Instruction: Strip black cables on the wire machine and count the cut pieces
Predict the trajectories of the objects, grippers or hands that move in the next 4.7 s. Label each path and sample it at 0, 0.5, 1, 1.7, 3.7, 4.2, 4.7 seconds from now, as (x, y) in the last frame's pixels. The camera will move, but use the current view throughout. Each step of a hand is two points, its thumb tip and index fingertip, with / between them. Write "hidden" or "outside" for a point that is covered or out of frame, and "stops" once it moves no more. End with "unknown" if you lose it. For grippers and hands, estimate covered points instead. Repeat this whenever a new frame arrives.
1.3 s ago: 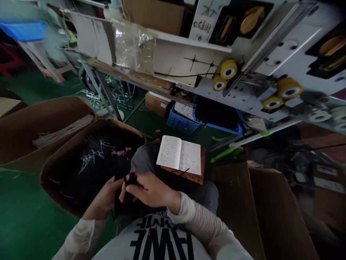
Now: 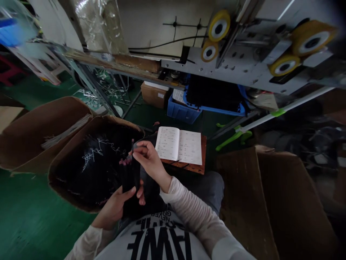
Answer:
large bundle of black cables: (129, 184) (123, 181) (116, 179) (120, 180) (181, 77) (226, 95) (249, 99)
left hand: (137, 187)/(141, 185) (134, 181)/(133, 187) (127, 178)/(125, 175) (130, 181)/(132, 190) unknown
right hand: (133, 154)/(137, 145) (131, 168)/(128, 159) (119, 174)/(117, 169) (124, 163)/(124, 145) (149, 143)/(155, 130) (183, 148)/(184, 146) (189, 145)/(189, 145)

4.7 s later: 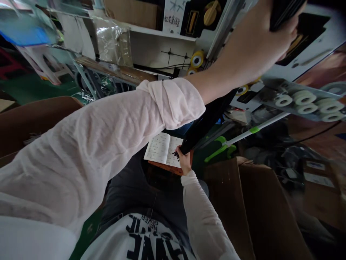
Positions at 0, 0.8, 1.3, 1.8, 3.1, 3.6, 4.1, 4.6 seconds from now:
large bundle of black cables: (217, 108) (197, 92) (125, 100) (139, 184) (160, 102) (200, 107) (207, 102) (185, 91)
left hand: (237, 32)/(271, 54) (213, 50)/(221, 52) (118, 69)/(120, 67) (93, 156)/(95, 156) (205, 27)/(204, 36) outside/(276, 4) (268, 7)/(271, 18) (206, 58)/(206, 61)
right hand: (177, 147)/(178, 148) (177, 150)/(178, 149) (179, 154)/(178, 152) (186, 168)/(184, 171) (125, 152)/(126, 152) (171, 147)/(171, 146) (182, 147)/(182, 147) (182, 149)/(181, 152)

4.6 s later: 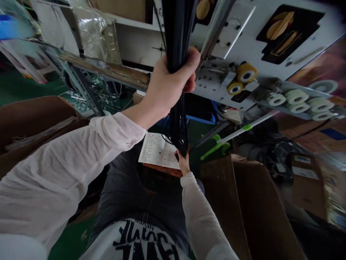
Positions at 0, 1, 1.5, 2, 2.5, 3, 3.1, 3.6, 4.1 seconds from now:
large bundle of black cables: (178, 90) (144, 104) (134, 114) (136, 202) (149, 196) (152, 154) (151, 152) (121, 145) (129, 145)
left hand: (200, 55)/(200, 58) (158, 78)/(156, 82) (128, 87)/(126, 90) unknown

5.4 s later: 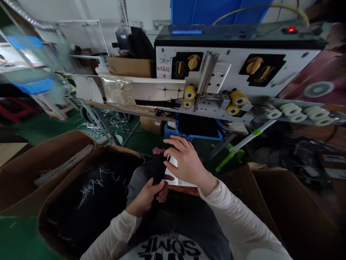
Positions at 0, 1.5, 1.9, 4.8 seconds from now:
large bundle of black cables: (158, 177) (165, 178) (154, 159) (164, 222)
left hand: (165, 181)/(171, 182) (173, 188)/(176, 187) (167, 160)/(163, 166) unknown
right hand: (167, 160)/(165, 158) (172, 155)/(169, 158) (168, 170)/(166, 156) (198, 198)/(198, 203)

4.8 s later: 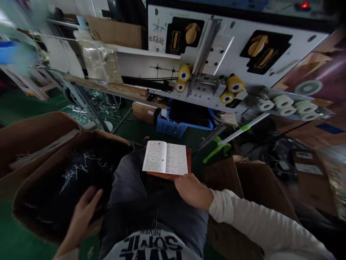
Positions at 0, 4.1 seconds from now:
large bundle of black cables: (146, 206) (118, 191)
right hand: (182, 184)/(181, 189) (192, 150)/(197, 159)

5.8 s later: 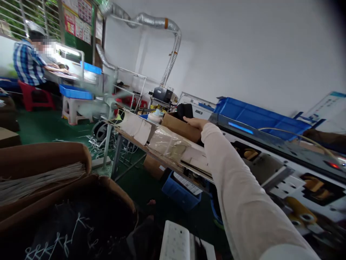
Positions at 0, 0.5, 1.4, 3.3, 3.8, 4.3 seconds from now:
white twist tie: hidden (191, 110) outside hidden outside outside

